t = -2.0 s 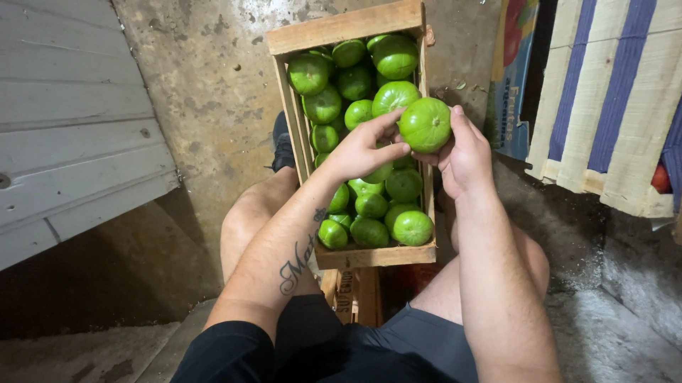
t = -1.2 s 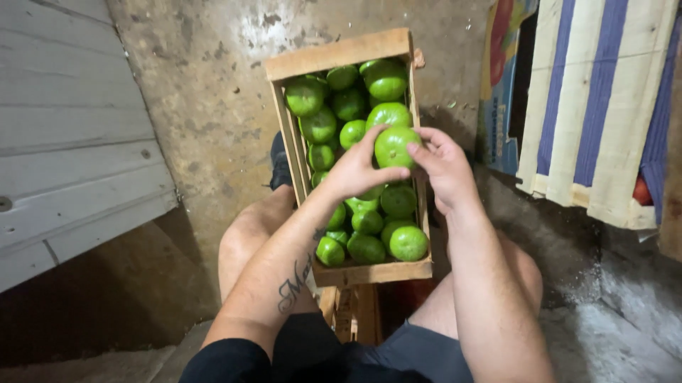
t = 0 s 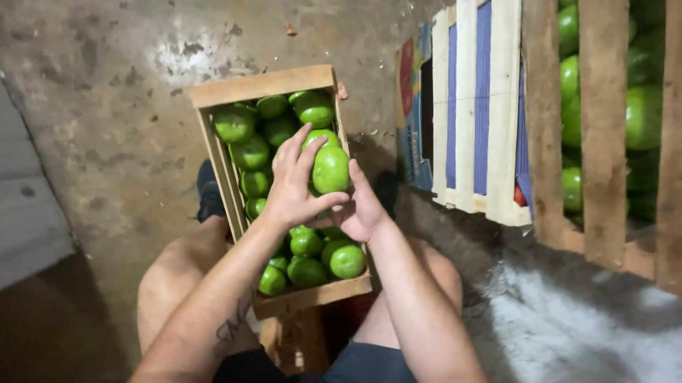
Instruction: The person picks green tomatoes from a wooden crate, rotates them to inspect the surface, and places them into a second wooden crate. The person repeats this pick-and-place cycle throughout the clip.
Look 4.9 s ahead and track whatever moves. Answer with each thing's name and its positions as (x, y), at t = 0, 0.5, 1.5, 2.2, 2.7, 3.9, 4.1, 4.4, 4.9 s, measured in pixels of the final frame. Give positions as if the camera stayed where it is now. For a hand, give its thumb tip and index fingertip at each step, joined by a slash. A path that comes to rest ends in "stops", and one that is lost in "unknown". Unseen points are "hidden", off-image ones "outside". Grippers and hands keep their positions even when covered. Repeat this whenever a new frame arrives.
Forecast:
light green tomato: (330, 170) outside hidden hidden hidden hidden hidden hidden hidden
large ribbed green tomato: (314, 109) (314, 109) (314, 109) (314, 109) (289, 91) (347, 189) (348, 185) (341, 175) (337, 178)
smaller light green tomato: hidden hidden hidden hidden hidden (316, 183) (326, 205) stops
left hand: (350, 200)/(325, 137) (328, 174)/(314, 154) (306, 145)/(290, 130) (295, 146)/(285, 133) (299, 142)/(288, 128) (315, 130)/(331, 149) (350, 161)/(354, 152) (353, 170)/(348, 155) (357, 179)/(344, 158)
right hand: (356, 158)/(317, 169) outside unknown

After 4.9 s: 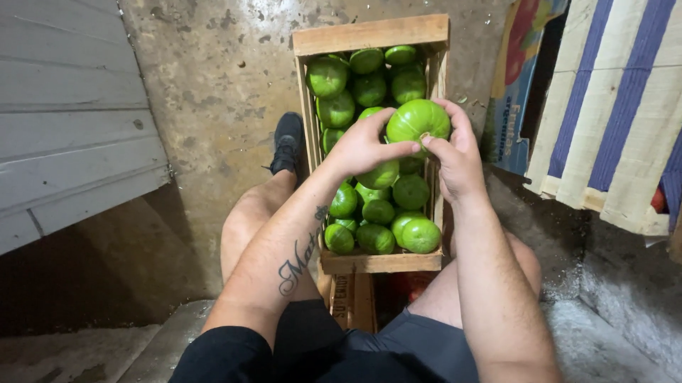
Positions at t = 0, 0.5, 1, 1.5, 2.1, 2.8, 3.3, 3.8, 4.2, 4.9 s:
large ribbed green tomato: (419, 127) (417, 131) (419, 133) (422, 133) (436, 132) (452, 132) (437, 129) stops
smaller light green tomato: (378, 171) (376, 175) (377, 176) (378, 176) (377, 171) (376, 124) (384, 115) stops
left hand: (418, 152)/(406, 128) (417, 155)/(403, 129) (418, 158)/(403, 129) (417, 161)/(405, 123) (402, 151)/(416, 118) (362, 77)/(381, 92) (390, 103)/(387, 80) (383, 118)/(396, 84) (382, 115)/(396, 85) (389, 117)/(395, 87)
right hand: (425, 137)/(441, 99) (424, 146)/(437, 103) (424, 147)/(438, 106) (427, 150)/(441, 108) (446, 128)/(448, 110) (499, 120)/(446, 103) (479, 115)/(441, 106) stops

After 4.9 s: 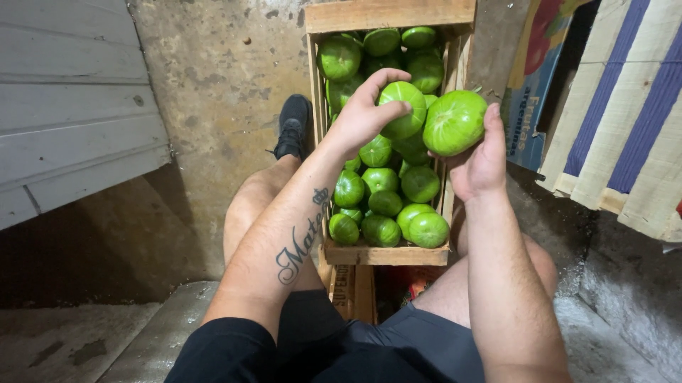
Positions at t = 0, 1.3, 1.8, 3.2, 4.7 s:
large ribbed green tomato: (455, 122) (384, 77) outside hidden hidden
smaller light green tomato: (402, 110) (349, 140) outside hidden hidden
left hand: (402, 109)/(409, 79) (358, 95)/(353, 85) outside outside (357, 104)/(363, 98)
right hand: (501, 106)/(458, 96) (434, 97)/(443, 51) (484, 46)/(456, 40) (482, 36)/(457, 44) (405, 115)/(401, 78)

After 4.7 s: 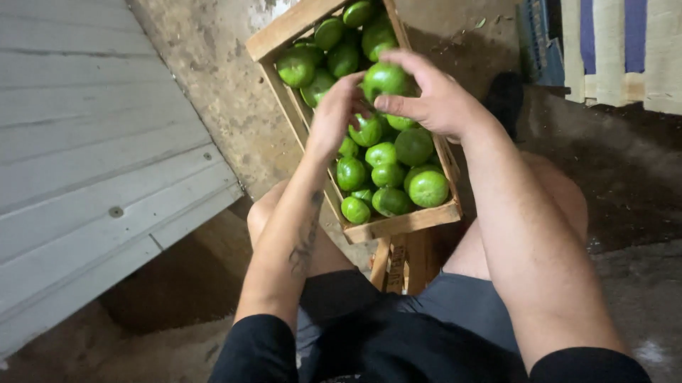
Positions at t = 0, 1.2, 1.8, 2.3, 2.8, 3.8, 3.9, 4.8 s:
green tomato with a thin scar: (386, 83) (383, 100) (385, 94) (385, 101) (386, 107) (379, 104) (372, 98) (377, 151)
glossy dark green tomato: (365, 128) (406, 144) (406, 142) (413, 143) (410, 148) (416, 147) (416, 142) (410, 104)
left hand: (355, 91)/(365, 83) (370, 96)/(377, 72) (371, 87)/(380, 62) (388, 130)/(386, 74) (395, 135)/(389, 82) (386, 107)/(389, 80) (368, 90)/(381, 72) (391, 112)/(400, 110)
right hand: (384, 96)/(383, 60) (395, 105)/(407, 86) (404, 94)/(403, 84) (420, 91)/(412, 90) (395, 110)/(402, 93) (417, 100)/(412, 92) (418, 95)/(408, 89) (428, 87)/(419, 71)

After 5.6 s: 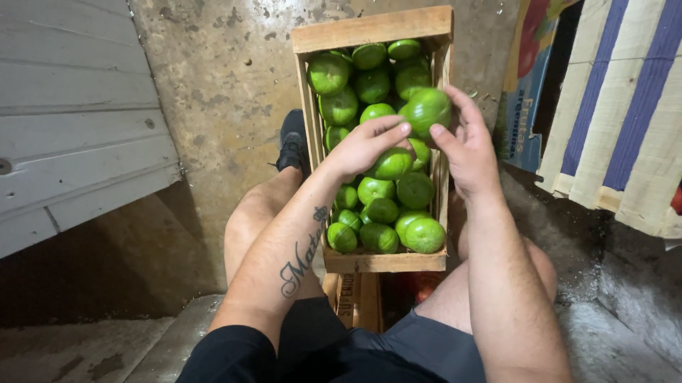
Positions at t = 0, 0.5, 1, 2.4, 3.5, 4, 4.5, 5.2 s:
green tomato with a thin scar: (389, 163) (392, 166) (395, 170) (395, 174) (403, 156) (433, 136) (427, 142) (423, 141)
glossy dark green tomato: (426, 113) (429, 124) (429, 130) (427, 124) (409, 108) (375, 138) (383, 172) (377, 178)
left hand: (409, 128)/(417, 129) (416, 141)/(410, 139) (421, 152)/(417, 140) (419, 146)/(413, 138) (399, 133)/(400, 94) (371, 99)/(383, 117) (417, 158)/(415, 124) (417, 139)/(401, 155)
right hand: (423, 127)/(443, 86) (470, 108)/(432, 116) (430, 134)/(431, 111) (424, 156)/(431, 112) (426, 155)/(419, 123) (454, 122)/(432, 114) (471, 113)/(420, 125) (419, 139)/(423, 120)

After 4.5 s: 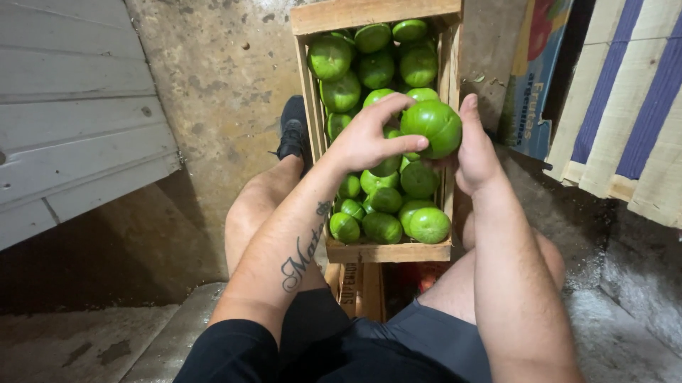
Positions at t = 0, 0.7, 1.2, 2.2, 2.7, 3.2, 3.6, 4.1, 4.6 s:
green tomato with a thin scar: (430, 129) (427, 128) (419, 129) (411, 118) stops
left hand: (420, 145)/(418, 110) (420, 126)/(403, 143) (420, 134)/(412, 127) (406, 114)/(391, 126) (411, 121)/(394, 122) (416, 128)/(396, 121) (416, 131)/(398, 120) stops
right hand: (477, 97)/(424, 111) (422, 126)/(426, 105) (420, 135)/(423, 98) (413, 127)/(422, 100) (411, 133)/(422, 100) stops

